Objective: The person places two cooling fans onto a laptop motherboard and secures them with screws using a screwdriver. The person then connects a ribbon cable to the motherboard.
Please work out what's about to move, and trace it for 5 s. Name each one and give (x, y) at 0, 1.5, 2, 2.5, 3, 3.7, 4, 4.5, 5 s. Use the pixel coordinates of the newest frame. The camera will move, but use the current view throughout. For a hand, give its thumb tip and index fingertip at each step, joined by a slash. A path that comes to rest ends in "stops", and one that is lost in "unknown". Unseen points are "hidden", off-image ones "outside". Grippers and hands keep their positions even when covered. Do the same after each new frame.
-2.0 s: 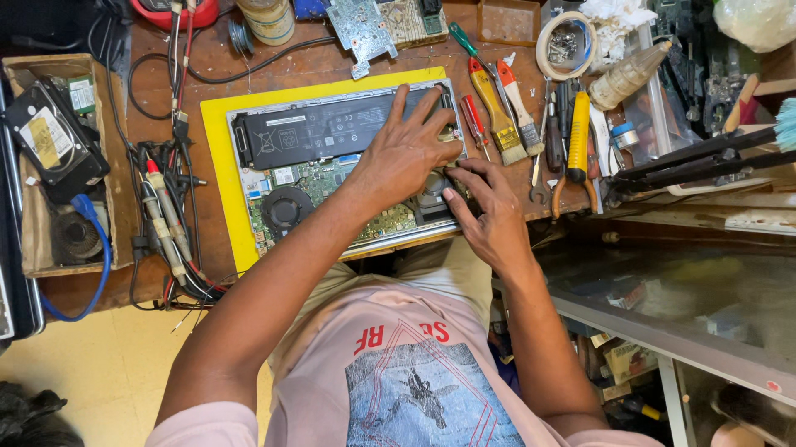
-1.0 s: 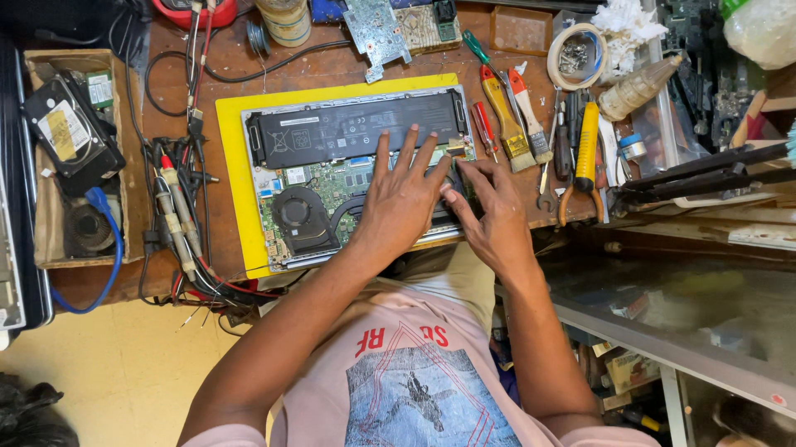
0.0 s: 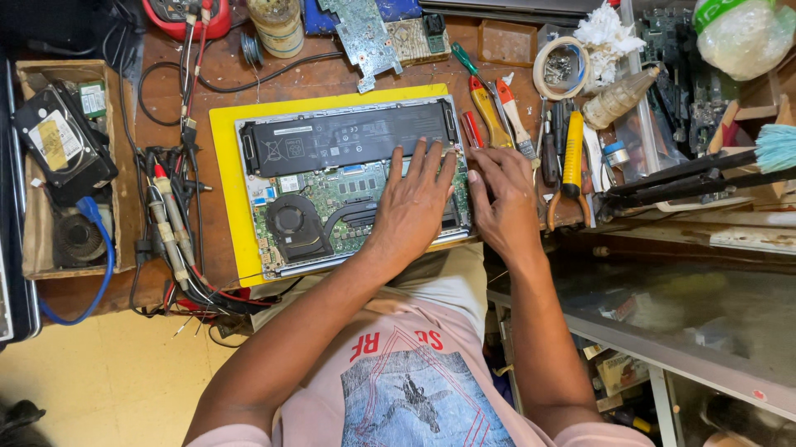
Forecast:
right hand: (471, 172)/(471, 151) (466, 158)/(467, 155) (467, 154)/(467, 153) (467, 154)/(467, 154) (466, 156)/(466, 154) (466, 154)/(466, 150) (465, 153)/(464, 150) (468, 152)/(466, 154) (464, 156)/(465, 167)

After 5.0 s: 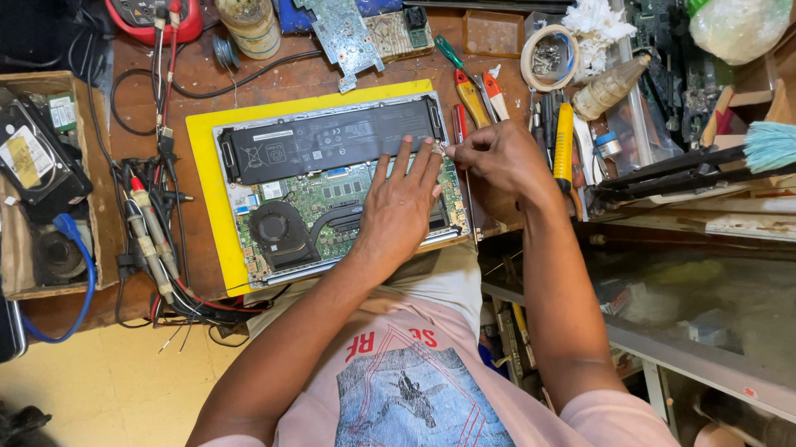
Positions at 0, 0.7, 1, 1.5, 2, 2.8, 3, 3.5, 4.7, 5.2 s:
red-handled screwdriver: (461, 133) (461, 133) (461, 133) (461, 133) (461, 133) (461, 133) (461, 133) (461, 133) (482, 190) (483, 212)
left hand: (442, 185)/(439, 156) (446, 189)/(441, 156) (444, 190)/(441, 156) (368, 208)/(364, 180) (252, 329)/(270, 322) (248, 297)/(247, 287) (248, 300)/(245, 292) (301, 293)/(303, 292) (380, 265)/(374, 248) (373, 273)/(362, 263)
right hand: (452, 154)/(453, 165) (453, 156)/(457, 159) (449, 153)/(454, 160) (445, 160)/(451, 152) (360, 195)/(355, 189) (260, 269)/(246, 265) (255, 282)/(246, 279) (472, 178)/(483, 178) (432, 218)/(435, 213) (424, 237)/(430, 234)

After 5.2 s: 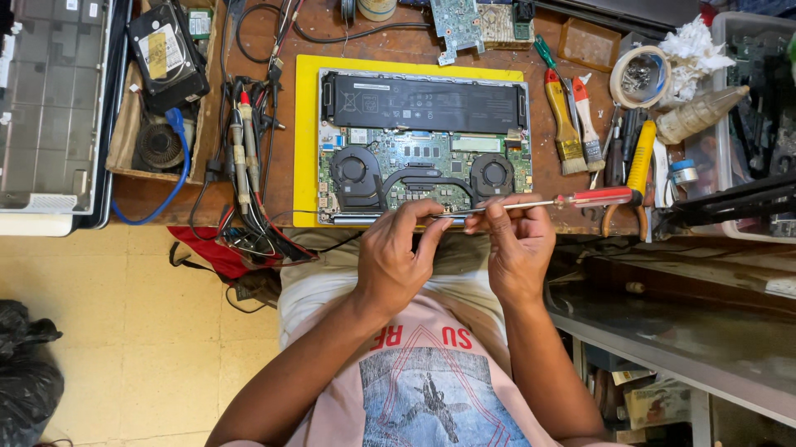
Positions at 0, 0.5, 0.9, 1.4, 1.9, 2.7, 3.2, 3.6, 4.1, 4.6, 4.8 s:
red-handled screwdriver: (550, 202) (548, 212) (547, 230) (547, 245) (544, 246) (563, 238) (561, 235) (570, 248) (573, 255) (580, 252) (585, 243)
left hand: (448, 218)/(440, 207) (434, 227)/(435, 218) (437, 231)/(434, 227) (430, 234)/(436, 222) (424, 233)/(435, 235) (422, 261)/(430, 269) (439, 272)/(443, 275) (414, 229)/(417, 230) (426, 224)/(428, 223) (434, 216)/(435, 217) (437, 214)/(439, 215)
right hand: (496, 204)/(500, 205) (482, 216)/(489, 219) (477, 224)/(485, 226) (479, 234)/(489, 234) (478, 236)/(488, 237) (502, 225)/(508, 230) (504, 227)/(508, 230) (518, 234)/(521, 236) (514, 235)/(520, 240) (521, 231)/(526, 236) (524, 225)/(529, 230)

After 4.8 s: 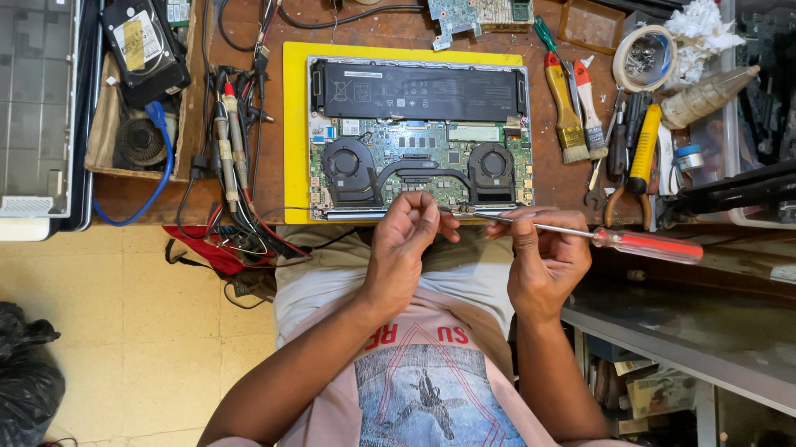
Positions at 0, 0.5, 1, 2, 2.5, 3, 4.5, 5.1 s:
red-handled screwdriver: (588, 235) (621, 137) (562, 106) (543, 100) (528, 76) (543, 85) (613, 168) (597, 174)
left hand: (434, 207)/(436, 208) (488, 208)/(482, 178) (487, 226)/(473, 178) (485, 191)/(476, 166) (491, 121)/(495, 130) (519, 115)/(536, 112) (482, 198)/(487, 176) (480, 205)/(483, 190)
right hand: (524, 217)/(529, 222) (552, 136)/(549, 137) (512, 123)/(516, 129) (486, 116)/(517, 132) (503, 86)/(524, 75) (527, 54)/(569, 71) (543, 170)/(551, 168) (544, 179)/(548, 176)

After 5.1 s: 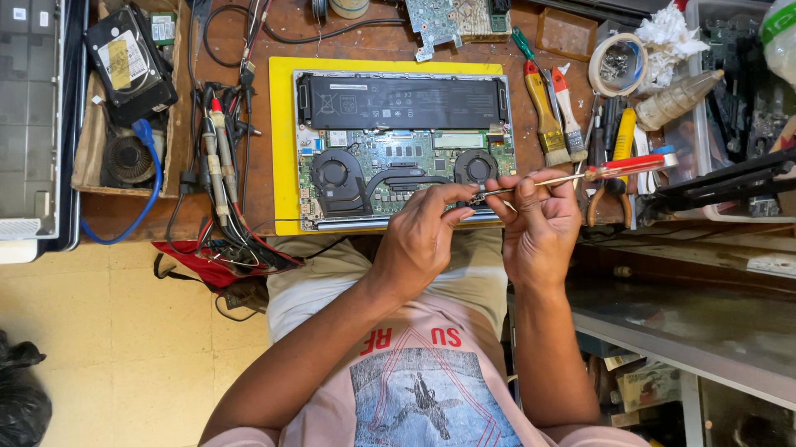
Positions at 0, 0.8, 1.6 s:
red-handled screwdriver: (580, 176) (619, 203) (637, 176)
left hand: (469, 209)/(471, 195) (467, 183)/(470, 183) (495, 220)/(491, 190)
right hand: (529, 182)/(533, 179) (565, 191)/(572, 194) (565, 166)/(575, 174)

